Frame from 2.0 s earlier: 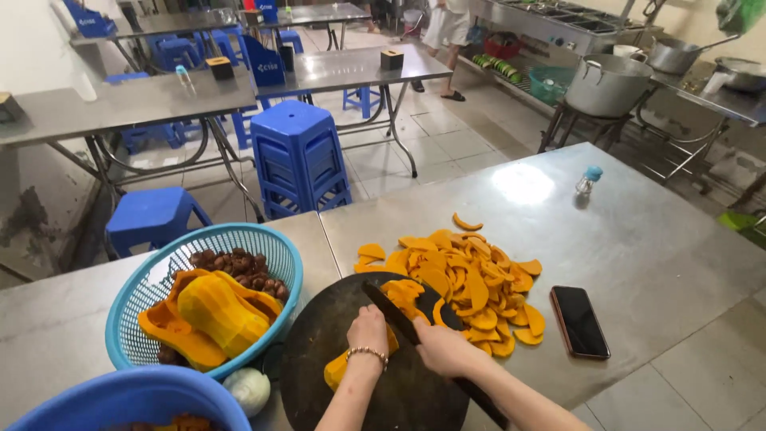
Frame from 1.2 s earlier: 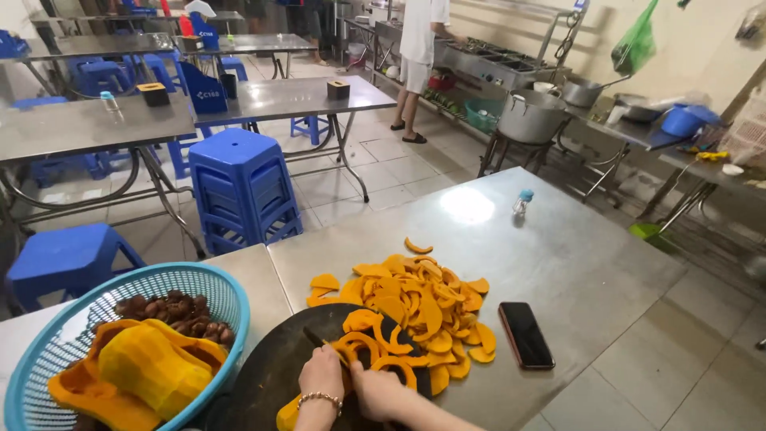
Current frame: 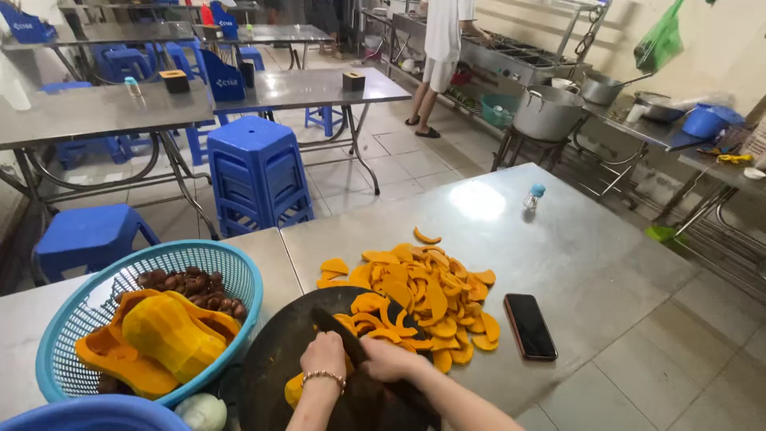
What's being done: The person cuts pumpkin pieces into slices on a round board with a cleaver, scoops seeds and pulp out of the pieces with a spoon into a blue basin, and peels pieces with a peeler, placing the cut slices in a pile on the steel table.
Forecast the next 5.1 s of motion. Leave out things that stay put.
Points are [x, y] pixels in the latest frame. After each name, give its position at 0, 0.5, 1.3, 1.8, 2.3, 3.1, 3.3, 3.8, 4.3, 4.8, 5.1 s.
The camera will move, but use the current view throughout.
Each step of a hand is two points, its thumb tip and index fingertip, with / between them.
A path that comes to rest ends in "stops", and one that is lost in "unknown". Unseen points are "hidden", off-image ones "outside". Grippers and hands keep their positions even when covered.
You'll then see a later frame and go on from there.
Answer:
dark cleaver: [345, 339] [339, 339] [355, 370] [348, 366] [331, 365] [339, 362] [351, 362] [353, 343] [342, 351] [340, 349] [332, 366]
short peeled pumpkin piece: [305, 382] [304, 382] [306, 388] [304, 385] [296, 376] [319, 368] [324, 374] [322, 357] [325, 360] [319, 356] [319, 351]
left hand: [332, 344]/[333, 348] [331, 348]/[333, 348] [324, 349]/[326, 352] [321, 353]/[324, 352] [311, 355]/[313, 354] [322, 348]/[322, 340] [320, 350]/[320, 343] [316, 343]/[316, 341] [314, 346]/[316, 344] stops
right hand: [368, 370]/[367, 360] [361, 368]/[359, 352] [379, 395]/[376, 377] [374, 393]/[371, 374] [350, 389]/[350, 369] [359, 381]/[357, 354] [364, 381]/[366, 363] [364, 372]/[360, 357] [359, 374]/[359, 359] [359, 381]/[356, 366] [355, 397]/[352, 373]

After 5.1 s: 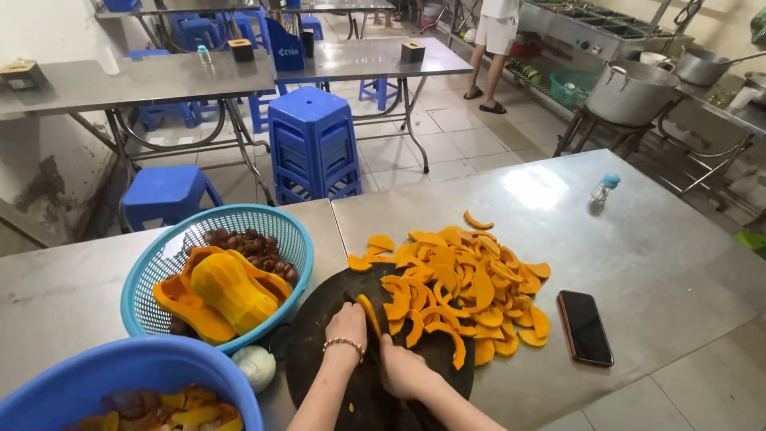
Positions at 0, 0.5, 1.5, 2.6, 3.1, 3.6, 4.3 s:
dark cleaver: [372, 338] [371, 343] [364, 345] [383, 351] [362, 350] stops
short peeled pumpkin piece: [360, 321] [358, 326] [353, 331] [352, 353] [347, 333] stops
left hand: [355, 319]/[356, 316] [351, 321]/[352, 320] [345, 323]/[347, 325] [339, 332]/[343, 332] [339, 333]/[342, 332] [336, 337]/[339, 331] [350, 342]/[341, 327]
right hand: [393, 370]/[391, 347] [392, 373]/[391, 354] [384, 368]/[382, 346] [396, 377]/[399, 359] [388, 375]/[384, 355] [389, 377]/[389, 363] [386, 377]/[383, 358]

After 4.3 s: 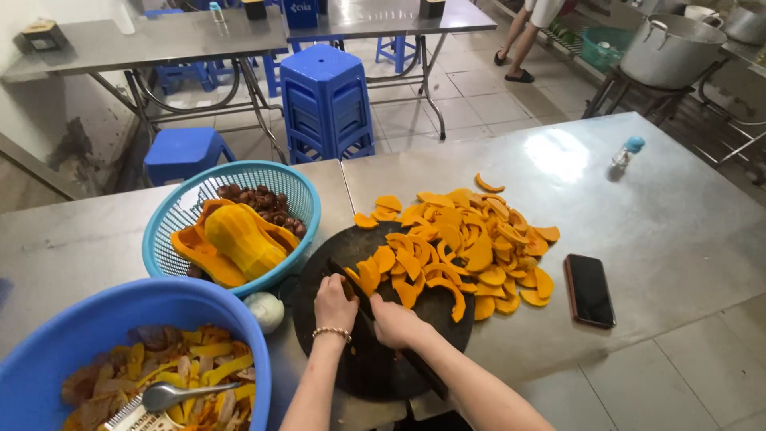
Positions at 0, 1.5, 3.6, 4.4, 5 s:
dark cleaver: [361, 299] [509, 228] [416, 284] [443, 278] [442, 269]
long peeled pumpkin piece: [206, 256] [206, 256] [185, 233] [370, 253] [376, 266]
pile of pumpkin slices: [469, 247] [476, 216] [477, 232] stops
left hand: [351, 293]/[342, 278] [504, 237]/[505, 207] [154, 216]/[132, 218] [413, 244]/[409, 241] [403, 259]/[414, 246]
right hand: [384, 326]/[382, 310] [524, 239]/[526, 216] [437, 309]/[440, 296] [449, 295]/[447, 298] [454, 292]/[458, 285]

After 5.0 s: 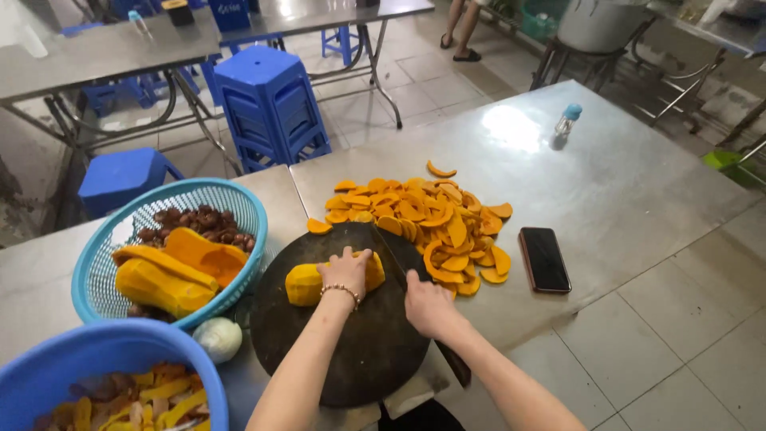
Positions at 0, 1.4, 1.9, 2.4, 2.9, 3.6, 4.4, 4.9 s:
dark cleaver: [397, 271] [380, 278] [376, 284] [371, 279] [367, 290] [362, 276] [358, 287] [357, 279]
long peeled pumpkin piece: [332, 278] [319, 275] [316, 282] [313, 281] [311, 287] [311, 284] [308, 286] [302, 280]
left hand: [358, 267]/[368, 251] [359, 259]/[362, 252] [355, 264]/[356, 257] [355, 261]/[355, 256] [353, 269]/[353, 264] [348, 266]/[348, 261] [346, 270]/[347, 266] [341, 267]/[343, 265]
right hand: [412, 292]/[415, 284] [400, 309]/[402, 295] [398, 315]/[399, 302] [392, 310]/[393, 294] [388, 313]/[386, 294] [382, 301]/[381, 283] [369, 304]/[371, 290] [372, 302]/[373, 287]

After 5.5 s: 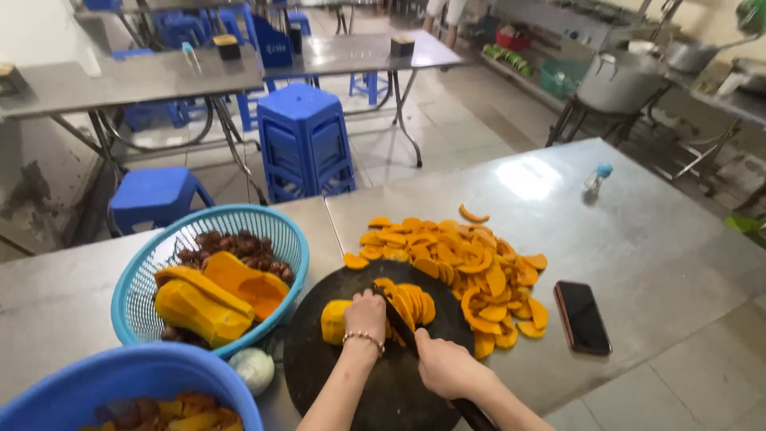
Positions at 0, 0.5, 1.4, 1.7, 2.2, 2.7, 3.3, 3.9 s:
dark cleaver: [400, 323] [399, 333] [389, 329] [384, 328] [430, 305] [403, 319] [403, 327] [408, 321]
long peeled pumpkin piece: [343, 321] [344, 323] [341, 316] [358, 320] [393, 326] [391, 326] [383, 326] [383, 327]
left hand: [374, 309]/[375, 308] [373, 313]/[373, 314] [370, 305]/[370, 306] [361, 332]/[352, 303] [392, 329]/[387, 307] [382, 309]/[387, 303] [379, 310]/[379, 309] [373, 315]/[376, 309]
right hand: [421, 359]/[422, 344] [421, 369]/[422, 356] [409, 369]/[411, 356] [400, 361]/[400, 343] [450, 336]/[454, 320] [424, 350]/[422, 333] [424, 352]/[423, 336] [431, 354]/[435, 339]

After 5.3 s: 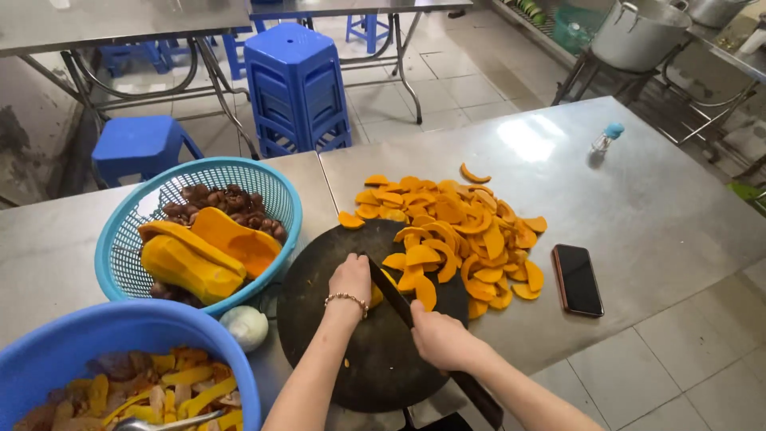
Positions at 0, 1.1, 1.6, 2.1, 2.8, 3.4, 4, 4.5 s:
dark cleaver: [395, 299] [387, 307] [385, 304] [388, 309] [367, 297] [379, 302] [375, 316] [378, 324]
long peeled pumpkin piece: [370, 293] [365, 296] [365, 294] [355, 281] [357, 287] [358, 293] [348, 288] [347, 284]
left hand: [359, 267]/[361, 266] [363, 288]/[355, 269] [354, 274]/[355, 269] [346, 273]/[348, 265] [349, 281]/[349, 270] [345, 276]/[346, 270] [352, 293]/[342, 278] [348, 292]/[338, 272]
right hand: [416, 328]/[419, 313] [407, 339]/[407, 327] [404, 334]/[409, 318] [413, 337]/[415, 322] [384, 324]/[385, 307] [398, 336]/[404, 325] [397, 342]/[399, 329] [399, 348]/[400, 336]

